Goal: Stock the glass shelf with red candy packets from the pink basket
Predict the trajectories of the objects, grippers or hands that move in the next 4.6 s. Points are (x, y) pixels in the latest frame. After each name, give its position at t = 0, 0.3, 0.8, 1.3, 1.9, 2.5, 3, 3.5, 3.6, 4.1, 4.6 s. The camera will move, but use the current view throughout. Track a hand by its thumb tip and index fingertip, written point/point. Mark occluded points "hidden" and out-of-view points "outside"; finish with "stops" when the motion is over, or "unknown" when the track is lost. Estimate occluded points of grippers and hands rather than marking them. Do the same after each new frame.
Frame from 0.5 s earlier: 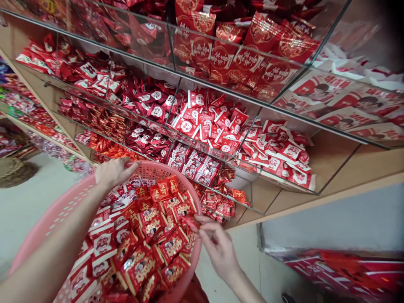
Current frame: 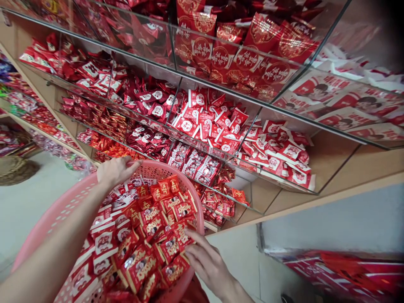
pink plastic basket: (115, 240) (116, 241) (116, 242) (117, 242) (117, 243) (115, 236) (116, 235) (116, 234) (116, 233) (118, 231) (114, 234)
red and gold candy packet: (185, 234) (183, 233) (167, 232) (165, 235) (165, 237) (155, 235) (154, 237) (154, 236) stops
red and gold candy packet: hidden hidden hidden hidden hidden hidden hidden hidden (226, 209) (220, 211) (204, 214)
right hand: (190, 256)/(183, 252) (185, 257)/(179, 252) (170, 243)/(165, 250) (157, 246)/(155, 229) (165, 250)/(156, 226) (201, 205)/(198, 200) (224, 206)/(224, 202) unknown

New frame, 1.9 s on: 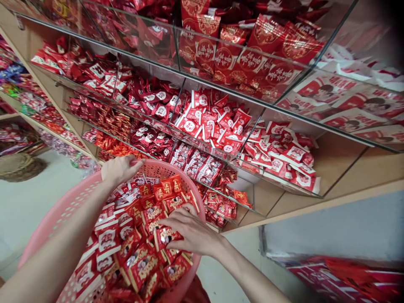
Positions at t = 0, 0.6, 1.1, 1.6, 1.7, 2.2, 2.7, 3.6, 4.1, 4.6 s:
pink plastic basket: (119, 240) (118, 233) (118, 232) (118, 231) (118, 231) (120, 229) (117, 232) stops
red and gold candy packet: (166, 236) (156, 234) stops
red and gold candy packet: hidden hidden hidden hidden (227, 211) (221, 211) (205, 215) (195, 209) (202, 205) (187, 191)
right hand: (165, 249)/(157, 225) (202, 206)/(200, 201) (226, 207)/(226, 204) unknown

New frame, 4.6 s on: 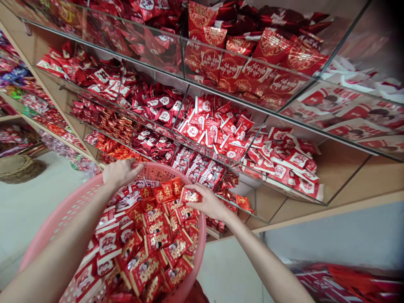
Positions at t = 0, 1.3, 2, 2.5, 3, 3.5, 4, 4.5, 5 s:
pink plastic basket: (119, 241) (119, 236) (112, 246) (116, 243) (121, 240) (116, 241) (114, 239) stops
red and gold candy packet: (190, 196) (186, 212) (182, 213) (185, 213) (186, 213) (186, 214) stops
red and gold candy packet: hidden hidden hidden (227, 214) (212, 219) (160, 213) (160, 214) stops
left hand: (145, 164)/(134, 167) (145, 163)/(134, 167) (136, 166)/(124, 170) (140, 165)/(129, 169) (142, 163)/(132, 169) (138, 165)/(129, 168) stops
right hand: (188, 204)/(184, 188) (230, 219)/(227, 214) (223, 210)/(228, 210) (225, 213)/(229, 210) (213, 214)/(214, 208) (157, 212)/(157, 202) (158, 218)/(159, 211) (216, 220)/(212, 215) (213, 204)/(217, 200)

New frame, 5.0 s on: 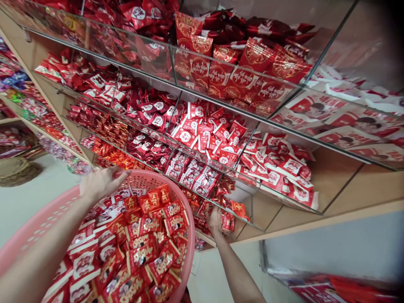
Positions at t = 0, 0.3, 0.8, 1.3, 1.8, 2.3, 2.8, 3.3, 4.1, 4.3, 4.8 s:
pink plastic basket: (102, 247) (98, 249) (94, 255) (100, 256) (108, 262) (106, 264) (104, 263) (100, 254) (98, 244) (98, 244) (102, 242)
red and gold candy packet: hidden hidden (210, 212) (212, 244) (157, 249) outside outside hidden hidden hidden hidden
left hand: (130, 171)/(119, 174) (123, 173)/(113, 177) (119, 173)/(109, 179) (124, 171)/(115, 177) (132, 172)/(123, 177) (130, 173)/(121, 178) (132, 173)/(122, 177) (132, 172)/(121, 175) (125, 172)/(115, 174) (125, 171)/(115, 174) (129, 170)/(120, 171)

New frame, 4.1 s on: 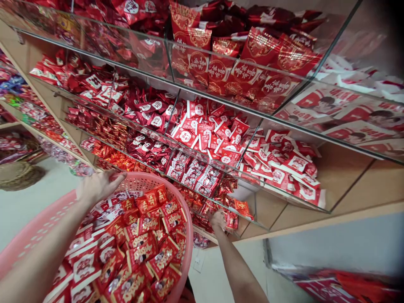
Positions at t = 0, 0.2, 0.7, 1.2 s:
red and gold candy packet: hidden hidden (217, 226) (209, 225)
right hand: (209, 212)/(217, 211) (211, 213)/(218, 212) (218, 222)/(220, 223) (215, 226)/(204, 226)

